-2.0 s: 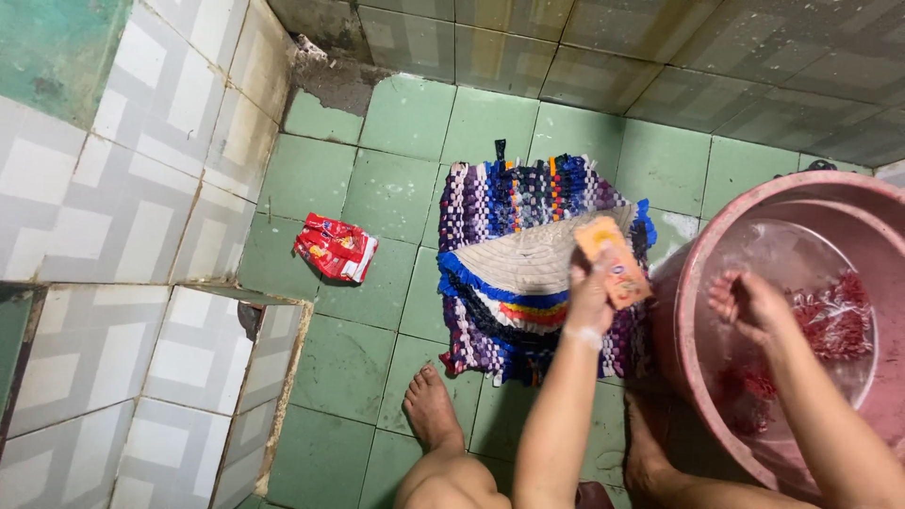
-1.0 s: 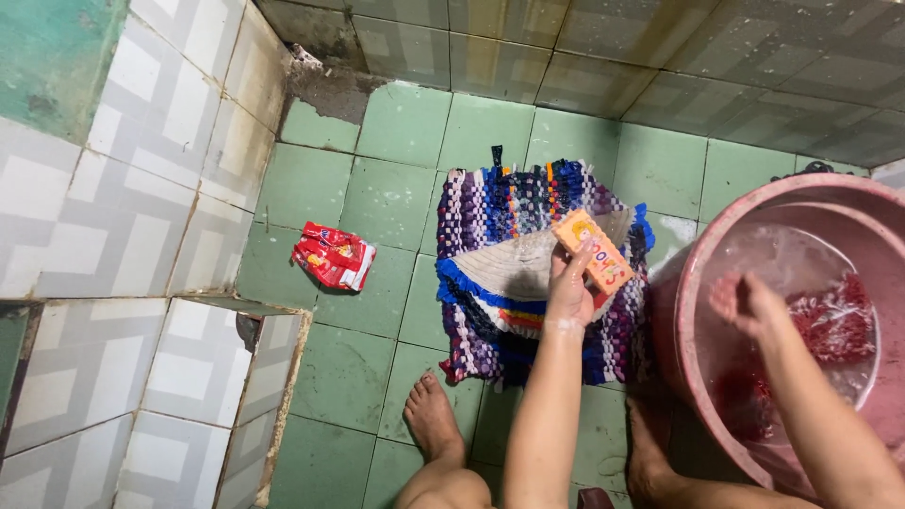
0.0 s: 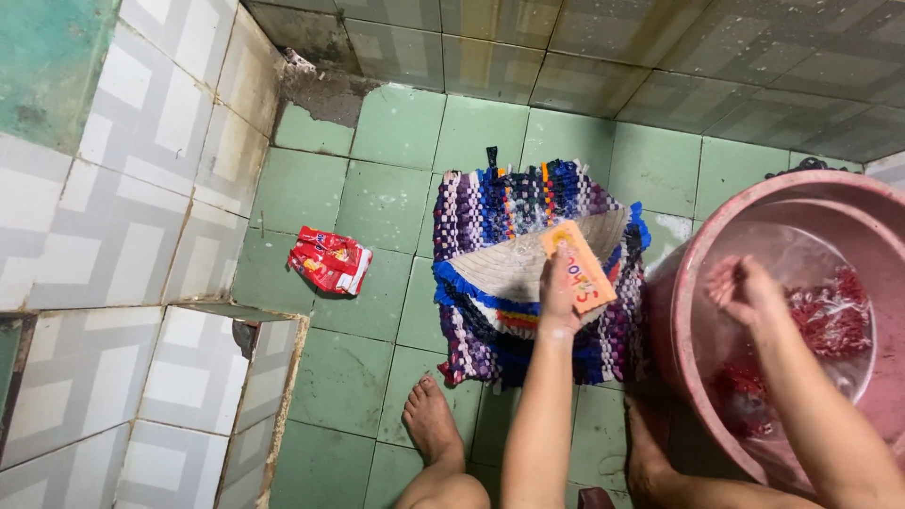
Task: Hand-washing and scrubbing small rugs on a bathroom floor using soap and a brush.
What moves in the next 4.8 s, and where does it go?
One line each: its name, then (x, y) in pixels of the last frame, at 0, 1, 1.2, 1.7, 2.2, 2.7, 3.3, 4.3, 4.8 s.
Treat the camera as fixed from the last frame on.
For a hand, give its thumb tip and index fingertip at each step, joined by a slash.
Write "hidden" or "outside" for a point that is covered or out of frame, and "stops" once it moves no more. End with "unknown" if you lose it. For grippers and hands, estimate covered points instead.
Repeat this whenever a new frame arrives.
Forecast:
orange scrub brush: (578, 267) (592, 262) (606, 217) (574, 268) (601, 287) (563, 220) (522, 239) (575, 220) (683, 201)
round rainbow rug with blue edge: (526, 287) (526, 287) (526, 287) (542, 262) (536, 271) (561, 252) (570, 248) (556, 258) (525, 190)
left hand: (561, 246)/(575, 252) (564, 270)/(582, 252) (504, 270)/(493, 264) (494, 280)/(464, 277) (480, 290)/(480, 282) (505, 237)/(514, 231) (512, 263)/(523, 266) (539, 243)/(542, 241) (609, 208)/(645, 188)
right hand: (747, 249)/(730, 252) (590, 294)/(615, 237) (599, 249)/(612, 206) (567, 289)/(587, 255) (593, 294)/(606, 286) (561, 254)/(565, 248) (533, 269)/(533, 240) (573, 242)/(588, 216) (667, 255)/(644, 179)

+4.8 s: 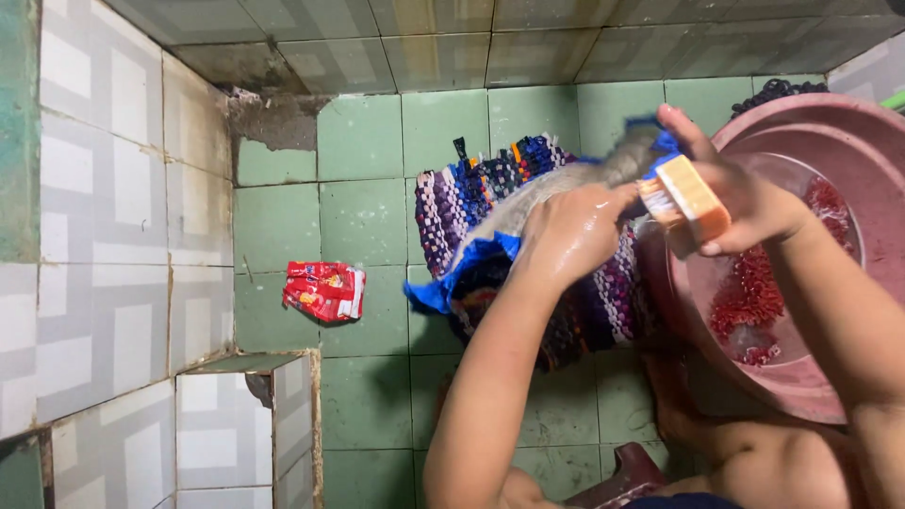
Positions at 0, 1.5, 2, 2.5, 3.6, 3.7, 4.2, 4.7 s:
orange scrub brush: (684, 202) (803, 193) (798, 169) (631, 187) (606, 274) (587, 244) (567, 250) (594, 246)
round rainbow rug with blue edge: (523, 226) (637, 270) (607, 238) (558, 265) (534, 261) (525, 259) stops
left hand: (608, 218)/(641, 189) (534, 255)/(468, 206) (483, 232)/(491, 218) (481, 256)/(491, 264) (479, 252)/(488, 279) (485, 247)/(492, 268) (494, 252)/(496, 276) (486, 254)/(492, 270)
right hand: (678, 259)/(640, 186) (889, 241)/(858, 138) (827, 212)/(805, 118) (628, 211)/(645, 203) (602, 287)/(606, 252) (585, 260)/(606, 220) (565, 264)/(583, 228) (590, 254)/(604, 223)

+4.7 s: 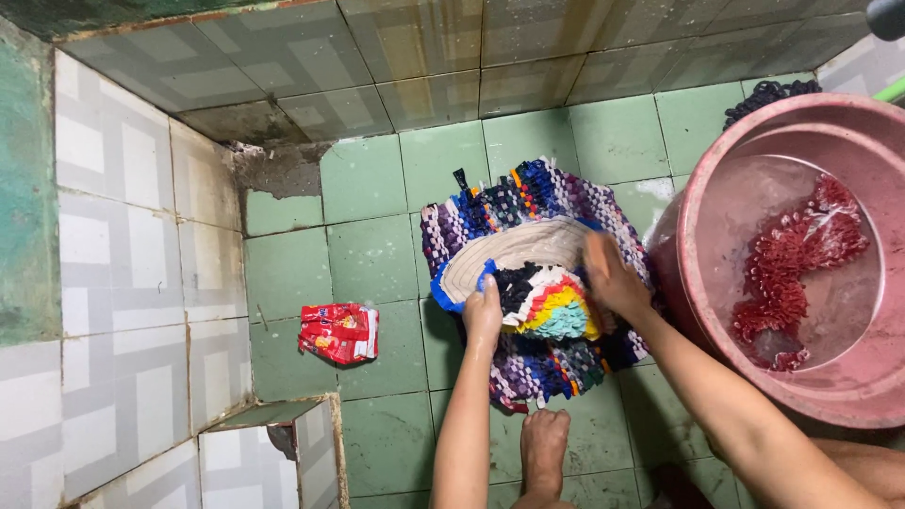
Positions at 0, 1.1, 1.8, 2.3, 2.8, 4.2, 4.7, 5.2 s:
orange scrub brush: (597, 259) (609, 253) (730, 213) (611, 234) (593, 278) (598, 267) (735, 167) (613, 235)
round rainbow rug with blue edge: (529, 280) (541, 255) (583, 257) (553, 292) (541, 301) (542, 286) (557, 225) (533, 278)
left hand: (489, 277)/(497, 293) (567, 258)/(561, 250) (513, 268)/(519, 255) (538, 278)/(537, 282) (520, 288)/(530, 292) (557, 294)/(556, 271) (465, 254)/(465, 237) (507, 304)/(504, 311)
right hand: (594, 267)/(605, 235) (616, 292)/(598, 234) (732, 247)/(745, 162) (606, 256)/(620, 243) (588, 297)/(586, 267) (604, 301)/(589, 239) (652, 228)/(666, 127) (608, 256)/(628, 238)

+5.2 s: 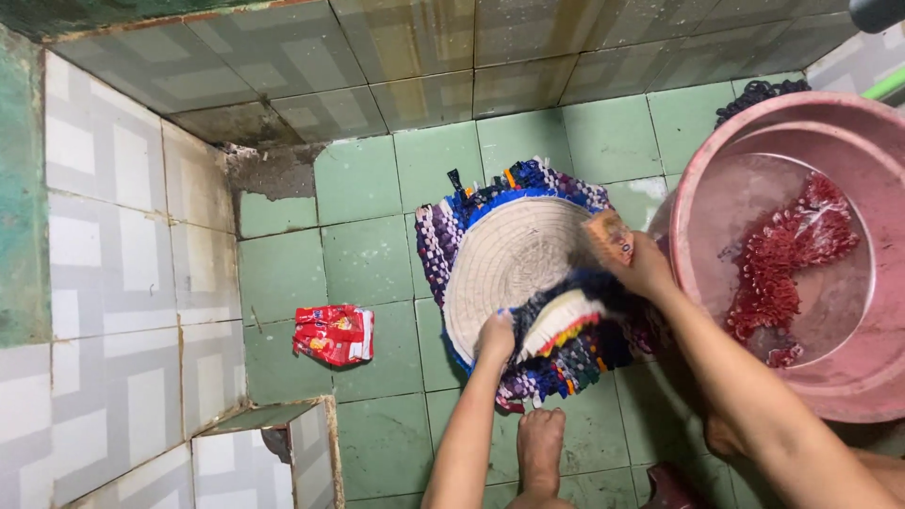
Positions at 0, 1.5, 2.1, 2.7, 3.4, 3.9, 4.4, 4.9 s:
orange scrub brush: (609, 239) (640, 291) stops
round rainbow rug with blue edge: (530, 283) (614, 328) (570, 310) (633, 256) (578, 278) (594, 306) (567, 315) (605, 286)
left hand: (504, 309)/(501, 316) (634, 369)/(611, 289) (615, 329)/(599, 289) (527, 272)/(527, 258) (578, 288)/(578, 277) (626, 325)/(613, 261) (607, 317)/(609, 292) (563, 339)/(542, 249)
right hand: (605, 260)/(625, 242) (607, 364)/(583, 306) (585, 314)/(599, 312) (813, 222)/(761, 257) (610, 295)/(602, 269) (592, 307)/(575, 289) (560, 347)/(580, 329) (781, 256)/(736, 285)

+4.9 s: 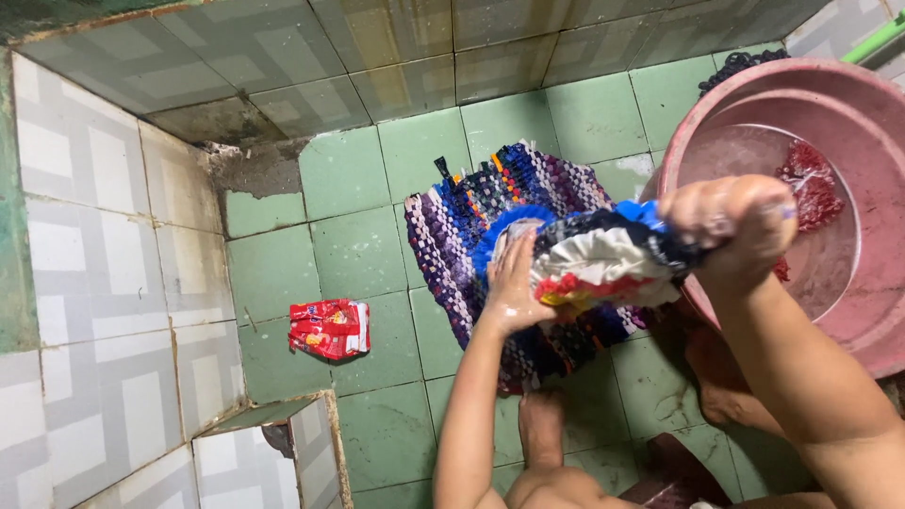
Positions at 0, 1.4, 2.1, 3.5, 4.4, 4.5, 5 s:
round rainbow rug with blue edge: (594, 257) (544, 285) (609, 246) (542, 288) (586, 295) (586, 278) (590, 240)
left hand: (556, 315)/(531, 228) (629, 300)/(598, 292) (579, 307)/(547, 244) (632, 332)/(623, 284) (593, 287)/(568, 246) (598, 328)/(573, 253) (532, 274)/(533, 247)
right hand: (760, 209)/(719, 244) (551, 313)/(555, 246) (631, 211)/(630, 204) (587, 271)/(564, 264) (595, 277)/(599, 246) (609, 252)/(608, 240) (618, 231)/(623, 204)

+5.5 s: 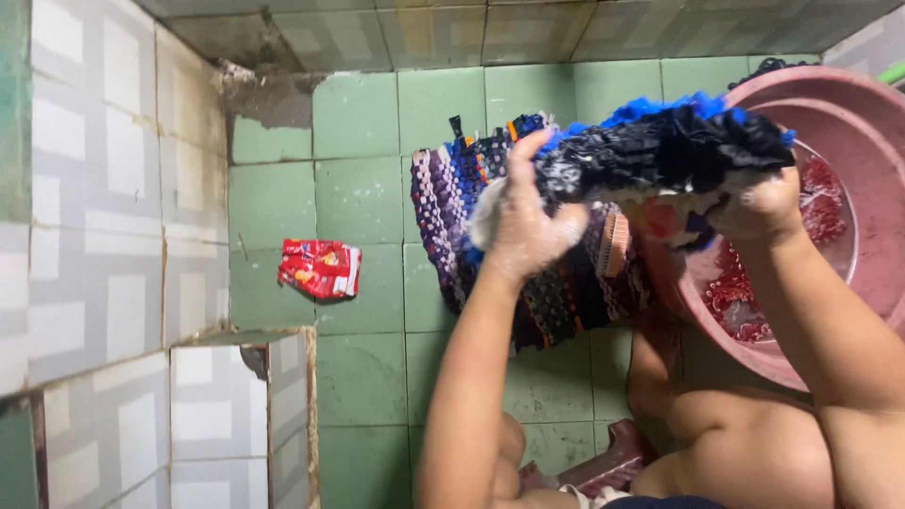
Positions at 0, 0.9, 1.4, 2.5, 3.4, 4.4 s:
round rainbow rug with blue edge: (636, 170) (576, 307) (589, 261) (573, 230) (544, 249) (539, 248)
left hand: (580, 204)/(539, 133) (652, 267)/(628, 248) (664, 234)/(637, 220) (549, 231)/(548, 229) (581, 212)/(580, 209) (580, 229)/(581, 235)
right hand: (739, 145)/(727, 125) (617, 298)/(633, 281) (701, 218)/(672, 235) (732, 162)/(712, 173) (690, 233)/(654, 231) (612, 270)/(597, 225)

